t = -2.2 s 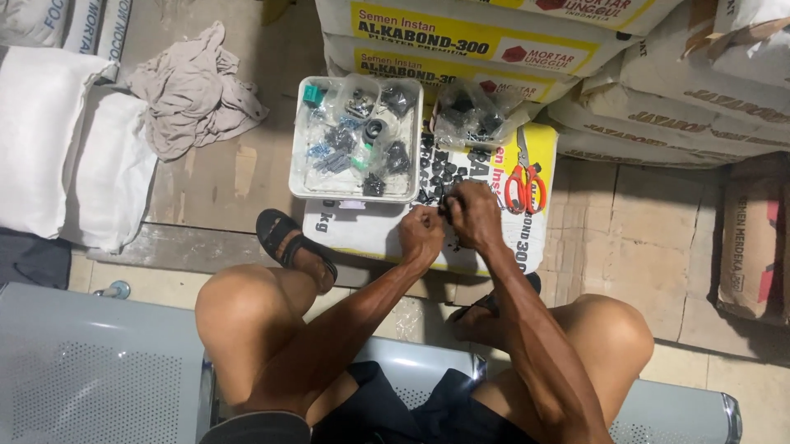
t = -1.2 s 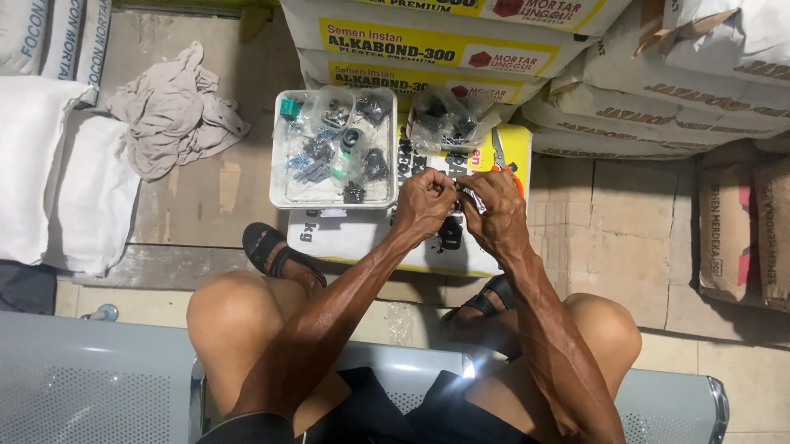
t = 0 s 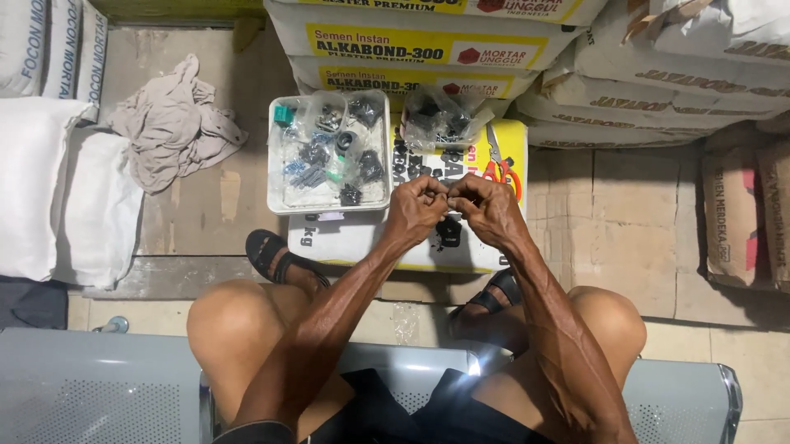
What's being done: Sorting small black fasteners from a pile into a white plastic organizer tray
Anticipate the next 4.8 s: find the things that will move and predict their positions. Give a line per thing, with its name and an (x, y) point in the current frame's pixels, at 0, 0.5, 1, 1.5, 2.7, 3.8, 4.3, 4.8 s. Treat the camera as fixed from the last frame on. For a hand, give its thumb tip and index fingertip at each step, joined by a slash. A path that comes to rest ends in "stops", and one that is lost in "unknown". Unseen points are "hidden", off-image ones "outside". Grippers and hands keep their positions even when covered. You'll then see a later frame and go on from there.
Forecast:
small screw with black washer: (447, 197) (451, 203) (471, 195) hidden hidden hidden hidden hidden
small screw with black washer: hidden hidden hidden hidden (448, 200) (451, 204) (473, 210) hidden
left hand: (440, 197)/(446, 193) (445, 208)/(448, 202) (425, 214)/(431, 214) (399, 224)/(405, 218) (446, 202)/(445, 201) (449, 196)/(452, 195) (465, 211)/(468, 209) (417, 215)/(420, 212)
right hand: (452, 199)/(450, 196) (456, 209)/(455, 207) (473, 202)/(469, 197) (423, 212)/(424, 201) (452, 207)/(449, 199) (451, 207)/(453, 200) (474, 221)/(474, 219) (457, 208)/(457, 206)

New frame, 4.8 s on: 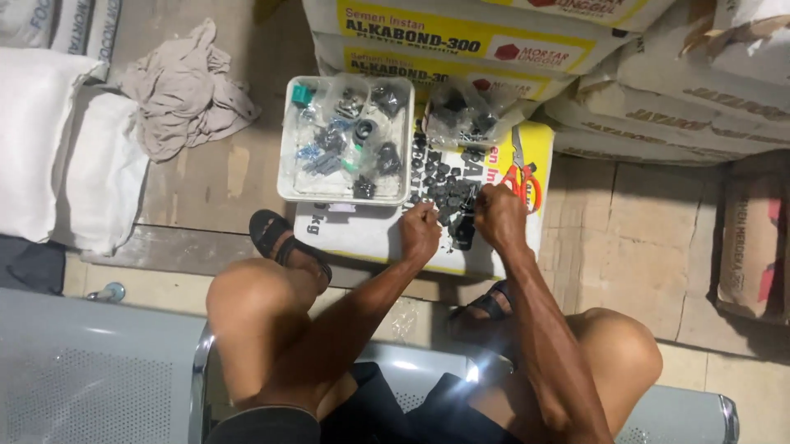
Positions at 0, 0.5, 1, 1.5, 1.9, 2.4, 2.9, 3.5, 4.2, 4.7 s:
small screw with black washer: hidden hidden hidden (461, 189) (478, 188) (488, 202) (492, 219) (540, 192) (489, 210) (469, 212)
left hand: (434, 212)/(437, 209) (419, 215)/(423, 207) (420, 222)/(421, 223) (447, 186)/(453, 188) (473, 185)/(473, 189) (480, 198)/(482, 201) (479, 204)/(481, 207) (475, 243)/(476, 232) (473, 210)/(468, 206) (460, 199)/(454, 194)
right hand: (478, 209)/(478, 207) (439, 193)/(440, 187) (422, 192)/(423, 181) (468, 195)/(469, 184) (483, 201)/(480, 186) (487, 218)/(495, 211) (500, 229)/(497, 223) (539, 194)/(536, 184) (499, 211)/(496, 201) (481, 214)/(478, 207)

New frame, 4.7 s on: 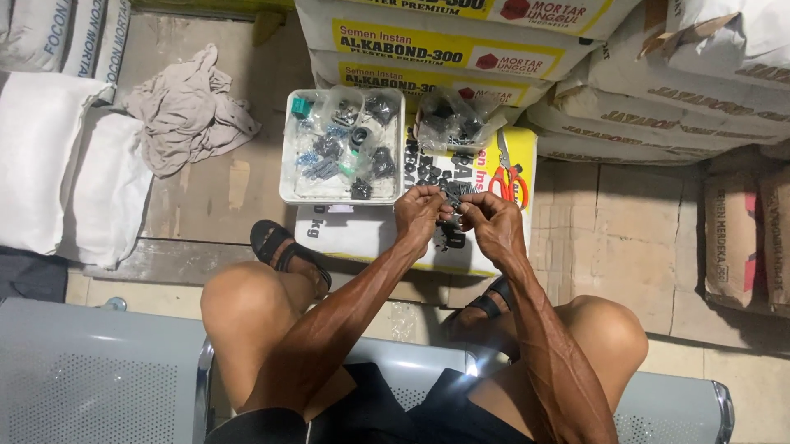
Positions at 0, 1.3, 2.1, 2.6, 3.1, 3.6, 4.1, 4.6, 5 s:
small screw with black washer: (453, 206) (419, 177) hidden hidden hidden hidden hidden hidden hidden
small screw with black washer: hidden hidden (462, 202) (453, 205) (451, 197) (452, 187) (423, 185) hidden hidden
left hand: (444, 195)/(439, 191) (429, 175)/(436, 176) (436, 223)/(438, 221) (442, 190)/(441, 187) (443, 184)/(440, 180) (446, 191)/(453, 187) (422, 182)/(426, 187) (445, 228)/(449, 219) (449, 211)/(451, 213)
right hand: (463, 206)/(460, 200) (418, 221)/(420, 204) (459, 206)/(462, 202) (457, 211)/(456, 197) (456, 203)/(455, 192) (453, 192)/(454, 180) (442, 199)/(444, 199) (464, 208)/(468, 205) (472, 200)/(473, 190)

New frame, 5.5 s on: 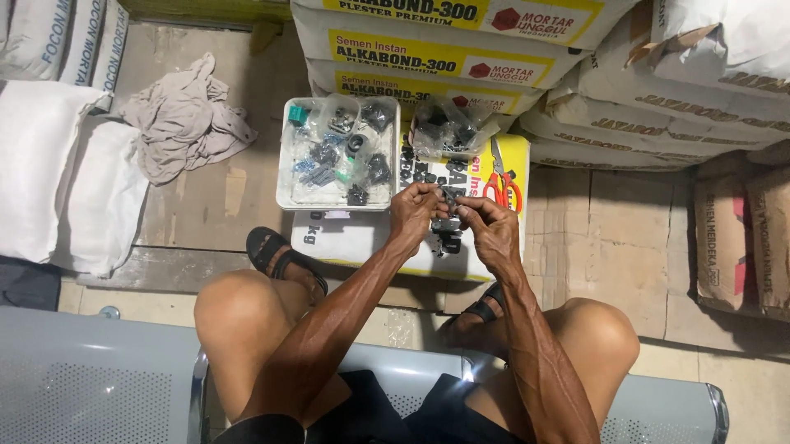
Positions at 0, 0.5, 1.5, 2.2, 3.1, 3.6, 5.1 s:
small screw with black washer: (452, 206) (448, 203) (421, 195) hidden hidden hidden hidden
small screw with black washer: hidden hidden hidden (471, 209) (446, 208) (449, 204) hidden
left hand: (438, 192)/(439, 187) (439, 196)/(443, 193) (422, 191)/(427, 189) (446, 232)/(441, 232) (433, 193)/(431, 189) (439, 197)/(443, 195) (422, 227)/(426, 228)
right hand: (459, 210)/(457, 200) (455, 210)/(450, 203) (455, 211)/(455, 199) (469, 213)/(467, 210) (454, 210)/(449, 202) (454, 207)/(451, 199) (453, 219)/(455, 216)

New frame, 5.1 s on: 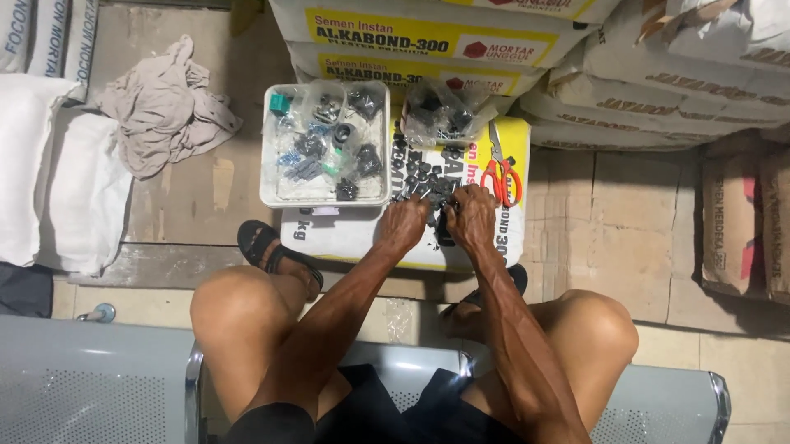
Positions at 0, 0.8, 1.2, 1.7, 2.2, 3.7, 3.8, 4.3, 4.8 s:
small screw with black washer: hidden (453, 198) (464, 187) (447, 191) (436, 184) hidden hidden hidden hidden
left hand: (416, 219)/(421, 219) (430, 222)/(430, 218) (428, 204)/(427, 201) (428, 177)/(428, 173) (430, 174)/(431, 171) (430, 212)/(430, 213) (439, 213)/(439, 213) (429, 217)/(432, 216) (433, 214)/(432, 207)
right hand: (450, 208)/(452, 205) (454, 201)/(457, 204) (468, 192)/(476, 185) (454, 208)/(459, 187) (443, 195)/(442, 185) (460, 208)/(460, 198) (461, 213)/(462, 198) (455, 200)/(457, 197) (457, 183)/(456, 175)

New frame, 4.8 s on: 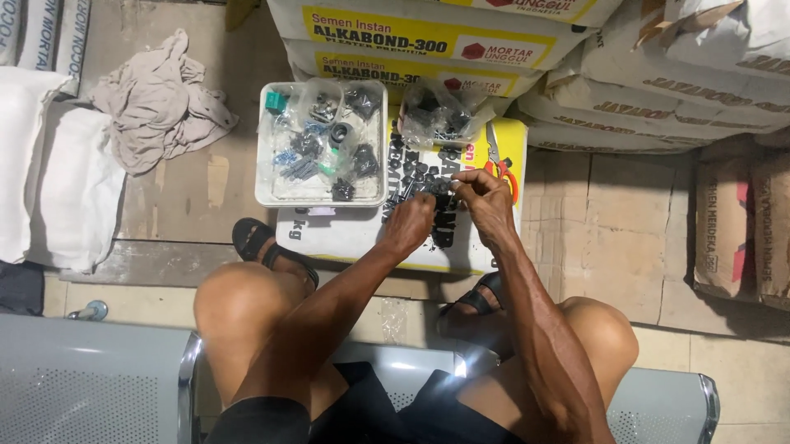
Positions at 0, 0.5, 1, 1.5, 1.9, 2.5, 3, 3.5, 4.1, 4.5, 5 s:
small screw with black washer: (453, 180) (432, 181) (435, 182) (439, 183) (440, 179) (421, 183) hidden hidden hidden hidden hidden
small screw with black washer: hidden hidden hidden hidden hidden hidden hidden (463, 182) (441, 180) stops
left hand: (430, 216)/(429, 209) (418, 174)/(419, 171) (422, 174)/(425, 172) (428, 175)/(432, 174) (430, 175)/(439, 177) (421, 189)/(422, 193) (425, 229)/(431, 230) (425, 232)/(431, 228) (419, 176)/(421, 170) (425, 174)/(424, 170) (432, 182)/(439, 179)
right hand: (455, 186)/(454, 178) (443, 195)/(440, 184) (443, 193)/(438, 182) (447, 192)/(443, 182) (441, 181)/(441, 170) (454, 188)/(453, 183) (451, 212)/(448, 210) (458, 190)/(459, 179) (453, 191)/(450, 177) (446, 190)/(441, 179) (443, 188)/(443, 175)

